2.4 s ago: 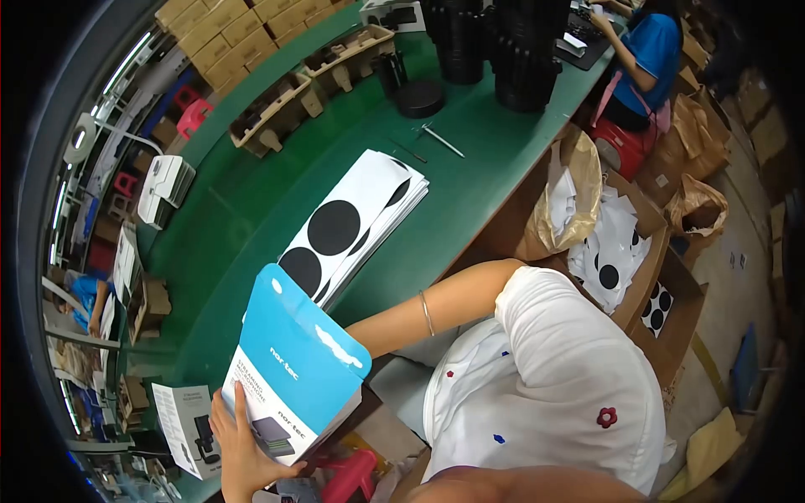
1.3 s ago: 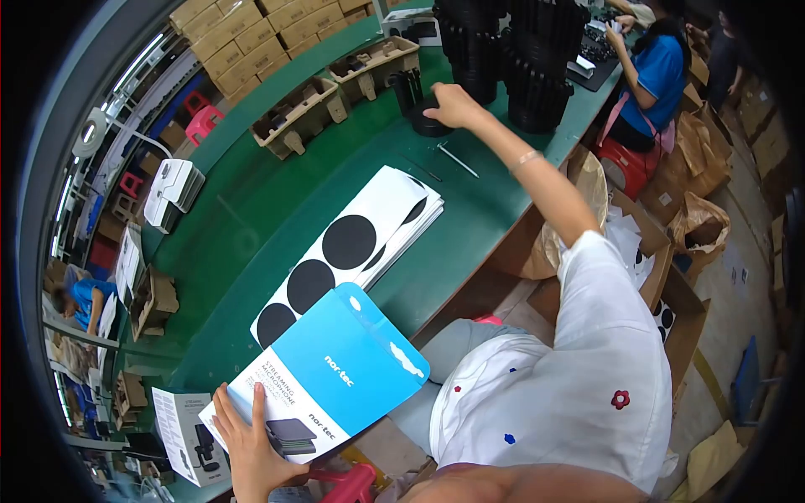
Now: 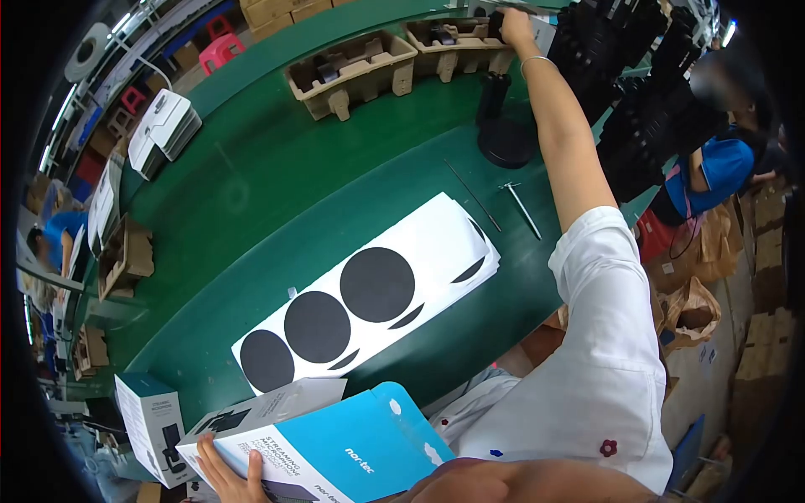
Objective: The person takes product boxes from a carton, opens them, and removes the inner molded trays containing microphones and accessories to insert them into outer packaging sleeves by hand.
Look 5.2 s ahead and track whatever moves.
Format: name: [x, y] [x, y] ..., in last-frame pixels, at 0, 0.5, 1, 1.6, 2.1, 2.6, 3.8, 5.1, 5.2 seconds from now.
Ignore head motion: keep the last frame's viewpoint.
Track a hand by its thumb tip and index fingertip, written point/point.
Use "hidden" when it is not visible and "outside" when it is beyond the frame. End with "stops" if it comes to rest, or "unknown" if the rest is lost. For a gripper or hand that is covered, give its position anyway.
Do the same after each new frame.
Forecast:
blue and white microphone box: [302, 446] [308, 447] [310, 449] [303, 449] [301, 449] [303, 448] [301, 454] [247, 412] [286, 445]
black round-base stand: [506, 136] [506, 136] [500, 133] [482, 112] [406, 37] hidden hidden hidden hidden
left hand: [302, 494]/[252, 444] [305, 498]/[251, 444] [308, 502]/[248, 450] outside/[246, 450] [298, 500]/[246, 443] outside/[246, 449] outside/[249, 458] [269, 487]/[173, 388] [288, 483]/[177, 385]
right hand: [498, 26]/[501, 11] [492, 69]/[496, 44] [493, 144]/[515, 113] [489, 112]/[491, 88] [421, 20]/[420, 13] [396, 50]/[395, 29] [338, 452]/[312, 433] [428, 245]/[439, 255] [427, 236]/[438, 251]

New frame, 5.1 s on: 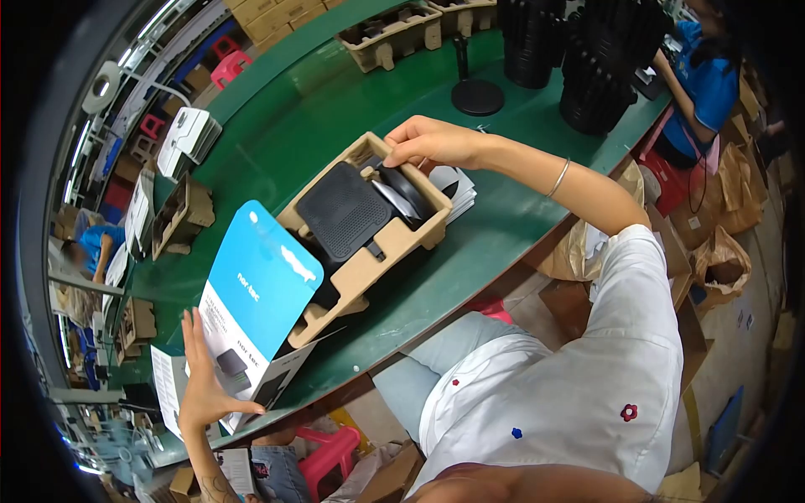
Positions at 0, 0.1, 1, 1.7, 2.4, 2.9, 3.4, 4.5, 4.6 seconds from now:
molded pulp tray with accessories: [365, 233] [364, 229] [384, 233] [374, 239] stops
black microphone with round base: [358, 207] [358, 207] [388, 207] [356, 211] [358, 206] [351, 205] [368, 203] [366, 220] [367, 220]
left hand: [265, 409]/[193, 308] [265, 373]/[191, 276] [390, 196]/[403, 175] [332, 204]/[342, 184] [335, 194]/[348, 178] [325, 195]/[333, 174] [354, 169]/[363, 154] [358, 162]/[358, 155] [365, 163]/[363, 159]
right hand: [384, 161]/[397, 169] [383, 155]/[396, 167] [385, 152]/[406, 170] [384, 154]/[397, 174] [415, 176]/[387, 172] [414, 186]/[377, 178] [412, 118]/[400, 139] [400, 124]/[402, 155] [399, 125]/[401, 157]

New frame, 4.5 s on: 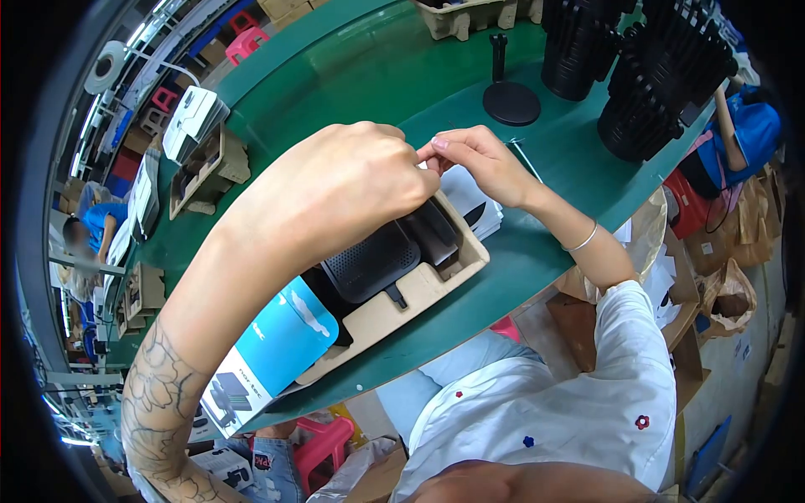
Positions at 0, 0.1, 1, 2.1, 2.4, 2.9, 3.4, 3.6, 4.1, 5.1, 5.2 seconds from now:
blue and white microphone box: [258, 371] [258, 371] [240, 355] [239, 337] [259, 342] [260, 330] [241, 265] [249, 174] [341, 87] stops
molded pulp tray with accessories: [390, 277] [390, 277] [368, 270] [371, 259] [388, 245] [388, 251] [374, 167] [375, 58] [459, 14] [462, 24] [462, 24]
black microphone with round base: [384, 251] [385, 252] [362, 237] [358, 205] [368, 204] [376, 211] [369, 110] [369, 12] outside [450, 3] [450, 3]
left hand: [380, 190]/[381, 183] [388, 192]/[387, 187] [287, 431]/[228, 313] [263, 405]/[215, 276] [280, 412]/[235, 275] [284, 386]/[237, 257] [248, 292]/[223, 145] [260, 169]/[246, 56] [374, 66]/[357, 10] [209, 174]/[200, 165] [200, 190]/[191, 183]
right hand: [432, 139]/[430, 173] [431, 140]/[429, 175] [443, 267]/[412, 195] [445, 220]/[389, 181] [459, 219]/[401, 168] [449, 245]/[407, 174] [441, 131]/[399, 106] [432, 22]/[391, 7] outside [506, 116]/[527, 75] [502, 118]/[522, 76]

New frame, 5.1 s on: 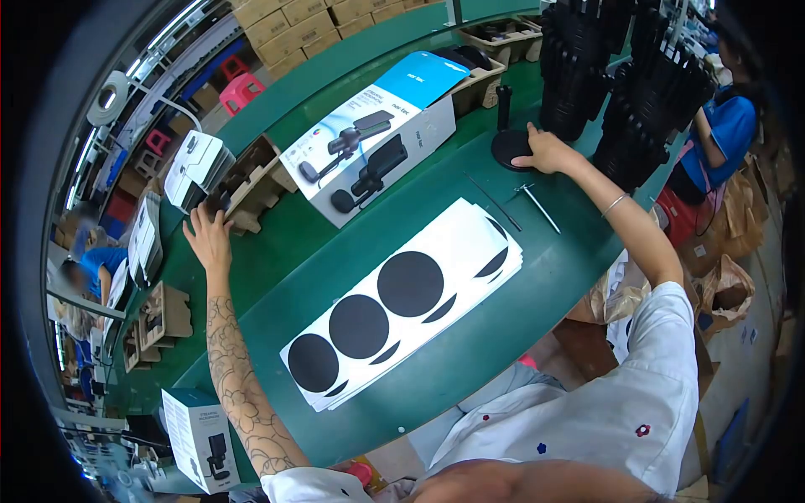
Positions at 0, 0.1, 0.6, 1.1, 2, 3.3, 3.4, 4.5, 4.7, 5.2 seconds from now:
black round-base stand: [512, 146] [511, 145] [462, 152] [240, 177] [252, 173] [218, 223] [218, 223] hidden hidden hidden
left hand: [228, 222]/[219, 213] [218, 239]/[209, 231] [261, 365]/[230, 346] [316, 467]/[307, 461] [302, 447]/[297, 446] [311, 461]/[300, 456] [311, 461]/[302, 456] [308, 448]/[299, 437] [350, 482]/[338, 463] outside/[443, 495]
right hand: [515, 162]/[530, 121] [512, 164]/[526, 123] [466, 141]/[461, 119] [237, 169]/[236, 151] [228, 173]/[264, 154] [395, 405]/[342, 367] [398, 402]/[342, 368] [345, 368]/[311, 360] [329, 333]/[301, 325] [355, 303]/[327, 283]

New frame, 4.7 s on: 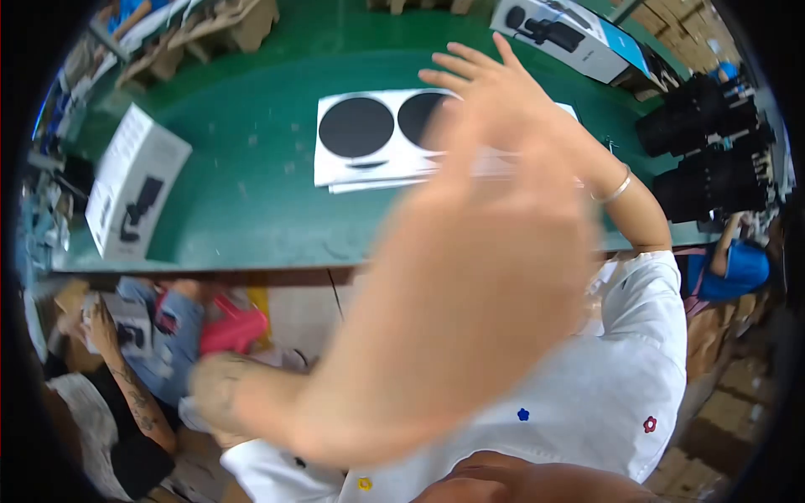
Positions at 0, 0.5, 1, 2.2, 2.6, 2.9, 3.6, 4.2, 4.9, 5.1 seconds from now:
left hand: [470, 246]/[495, 195] [592, 321]/[629, 292] [556, 337]/[596, 308] [532, 257]/[566, 247] [454, 348]/[485, 314] [337, 275]/[355, 237] [349, 225]/[323, 197] [337, 229]/[325, 215] [320, 231]/[312, 221] unknown
right hand: [451, 101]/[427, 74] [476, 104]/[462, 71] [476, 99]/[461, 69] [475, 105]/[466, 80] [477, 116]/[472, 96] [478, 124]/[471, 101] [712, 175]/[717, 184] [750, 167]/[747, 164] unknown

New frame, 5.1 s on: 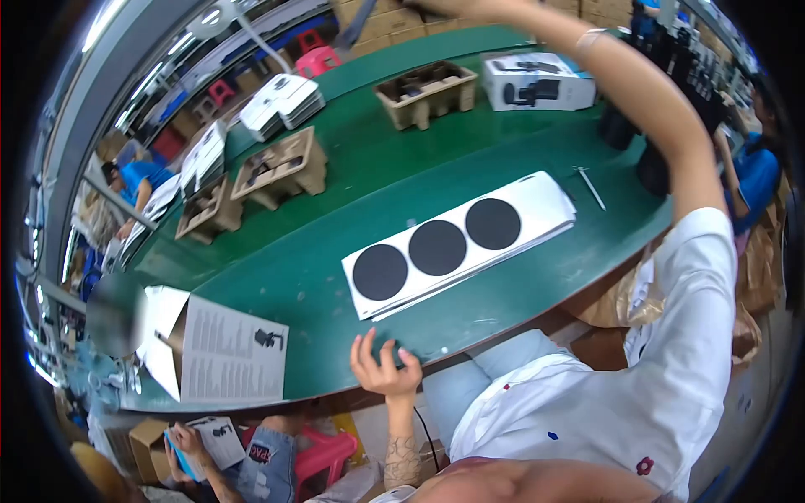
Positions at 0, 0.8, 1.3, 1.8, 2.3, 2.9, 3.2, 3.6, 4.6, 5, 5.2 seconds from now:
black round-base stand: hidden [295, 148] [281, 157] hidden hidden hidden hidden hidden hidden hidden hidden
white microphone box with torn flap: [216, 348] [216, 348] [208, 346] [311, 314] [315, 310] [327, 311] [323, 309] [322, 309] [275, 335] [267, 320] [272, 321]
molded pulp tray with microphone: hidden hidden hidden [340, 307] [354, 300] [373, 287] [372, 286] [373, 296] [366, 283] [383, 259] [381, 261]

